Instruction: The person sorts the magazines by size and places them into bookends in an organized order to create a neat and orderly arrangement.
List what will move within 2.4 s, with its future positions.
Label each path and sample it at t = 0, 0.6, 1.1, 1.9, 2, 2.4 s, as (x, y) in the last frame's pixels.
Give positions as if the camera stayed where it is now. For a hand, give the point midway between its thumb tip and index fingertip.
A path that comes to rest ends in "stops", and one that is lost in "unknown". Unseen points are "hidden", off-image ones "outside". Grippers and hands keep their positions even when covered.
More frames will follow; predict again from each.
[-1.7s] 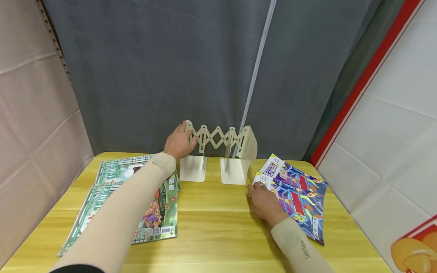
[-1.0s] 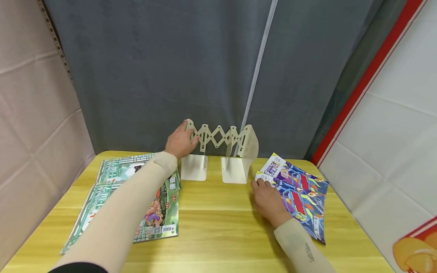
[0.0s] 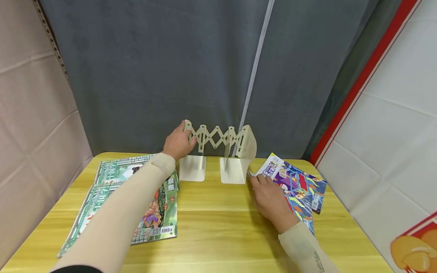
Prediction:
purple and blue illustrated magazine: (289, 203) (288, 202) (280, 199) (267, 194) (266, 193) (261, 189)
right hand: (253, 186) (254, 185) (254, 184) (254, 178) (254, 176) (254, 170)

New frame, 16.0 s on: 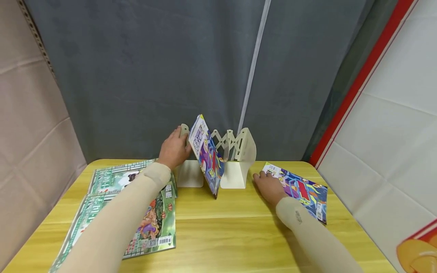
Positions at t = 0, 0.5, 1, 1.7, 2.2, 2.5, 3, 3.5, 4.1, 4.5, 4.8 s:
purple and blue illustrated magazine: (294, 190) (294, 190) (294, 191) (293, 191) (291, 192) (293, 192) (293, 193) (289, 190) (281, 186) (278, 184) (275, 184)
right hand: (259, 182) (259, 181) (261, 179) (260, 177) (261, 175) (262, 174) (263, 172) (266, 171) (268, 169) (267, 166) (269, 163)

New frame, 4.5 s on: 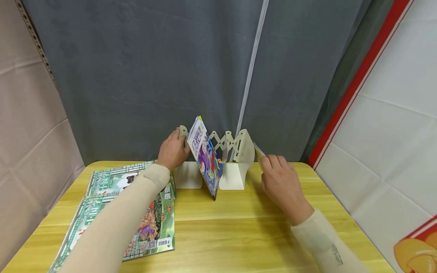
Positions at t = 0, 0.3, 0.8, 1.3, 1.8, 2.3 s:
purple and blue illustrated magazine: (277, 185) (274, 184) (270, 183) (265, 180) (256, 180) (245, 177)
right hand: (266, 166) (268, 164) (271, 160) (271, 159) (264, 159) (253, 158)

